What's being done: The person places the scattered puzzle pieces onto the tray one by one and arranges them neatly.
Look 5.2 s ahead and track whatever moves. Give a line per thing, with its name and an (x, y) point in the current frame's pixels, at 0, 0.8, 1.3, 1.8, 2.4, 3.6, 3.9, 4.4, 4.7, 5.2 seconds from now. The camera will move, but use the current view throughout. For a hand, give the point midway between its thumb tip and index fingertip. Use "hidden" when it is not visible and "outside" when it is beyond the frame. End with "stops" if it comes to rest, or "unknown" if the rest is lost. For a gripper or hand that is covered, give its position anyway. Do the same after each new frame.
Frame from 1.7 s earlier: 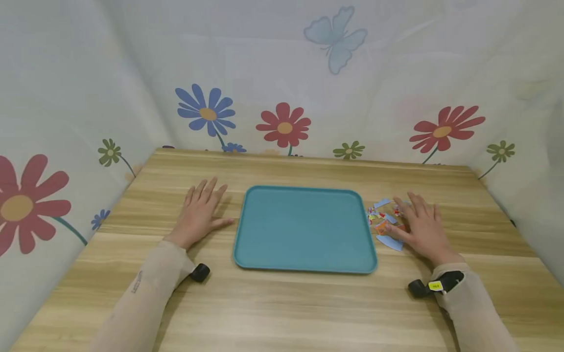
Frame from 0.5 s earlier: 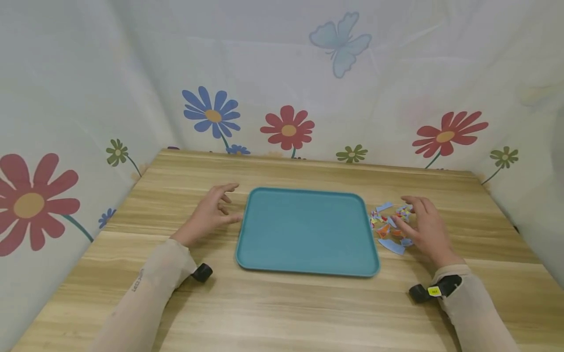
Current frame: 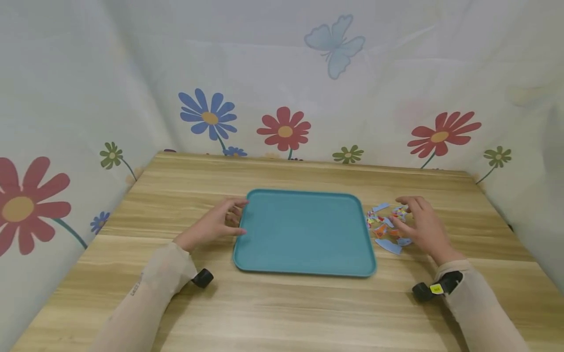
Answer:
multicolored patterned puzzle piece: (401, 212) (401, 212) (401, 212) (400, 211) (399, 211) (388, 194) (376, 192) (351, 196) (338, 199) (316, 207)
right hand: (385, 209) (392, 210) (390, 210) (389, 211) (391, 211) (379, 195) (369, 194) (345, 196) (333, 199) (310, 206)

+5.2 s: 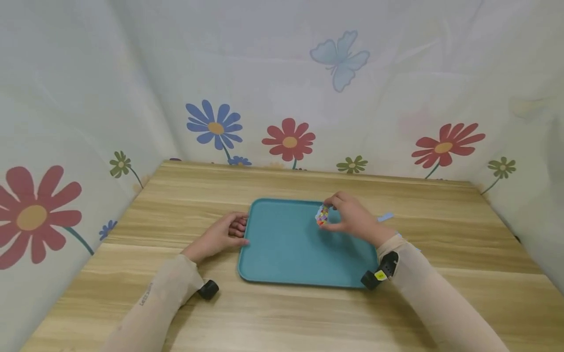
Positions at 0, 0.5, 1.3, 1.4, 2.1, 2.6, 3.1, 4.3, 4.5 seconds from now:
multicolored patterned puzzle piece: (322, 216) (307, 222) (291, 227) stops
right hand: (316, 215) (301, 220) (285, 226) (284, 226) (282, 225) (287, 220) (296, 211) (337, 206) (342, 209)

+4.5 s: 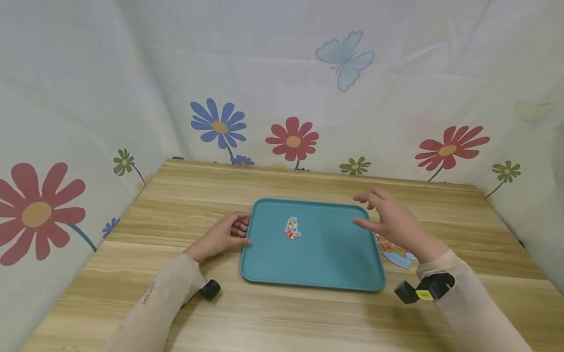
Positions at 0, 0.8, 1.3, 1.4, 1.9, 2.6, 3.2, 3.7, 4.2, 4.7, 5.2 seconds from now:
large light blue puzzle piece: (397, 260) (397, 260) (397, 260) (397, 260) (397, 260) (394, 256) (394, 257) (396, 255) (397, 250) (391, 242) (376, 233)
right hand: (346, 210) (368, 232) (377, 242) (379, 245) (384, 252) (386, 255) (386, 257) (389, 255) (389, 251) (383, 242) (369, 234)

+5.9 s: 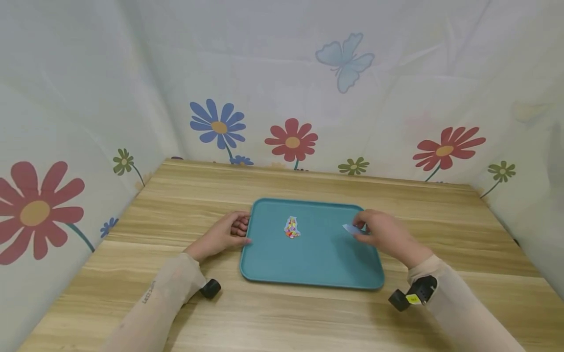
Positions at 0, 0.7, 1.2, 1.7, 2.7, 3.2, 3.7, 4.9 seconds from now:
large light blue puzzle piece: (352, 230) (330, 229) (315, 228) (308, 228) stops
right hand: (347, 230) (324, 229) (309, 228) (302, 228) (301, 228) (308, 221) (320, 213) (359, 217)

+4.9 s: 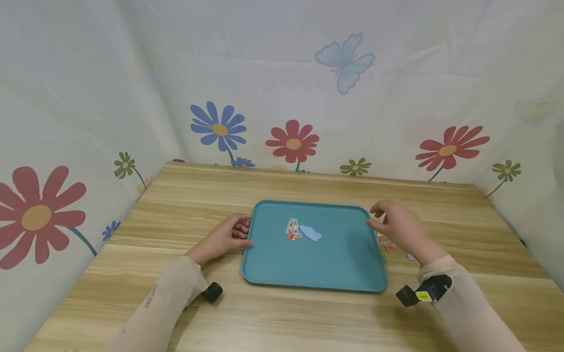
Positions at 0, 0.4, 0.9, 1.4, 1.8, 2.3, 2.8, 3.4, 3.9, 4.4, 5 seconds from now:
right hand: (361, 218) (374, 224) (389, 238) (399, 249) (402, 253) (402, 255) (403, 254) (404, 256) (403, 255) (404, 255) (404, 249)

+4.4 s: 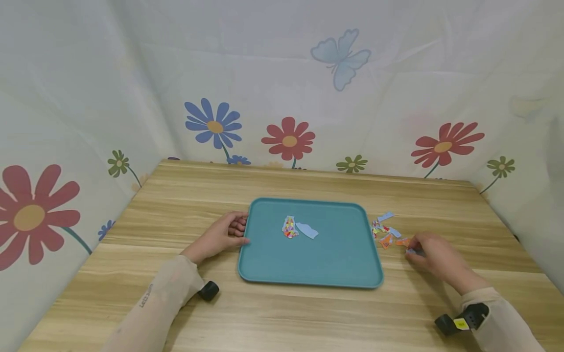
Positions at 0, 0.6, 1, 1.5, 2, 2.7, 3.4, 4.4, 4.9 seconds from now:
small light blue puzzle piece: (412, 251) (413, 247) (409, 241) (391, 232) (367, 229) (343, 225) (326, 227) stops
right hand: (399, 252) (399, 245) (393, 240) (377, 232) (353, 228) (332, 224) (317, 225) stops

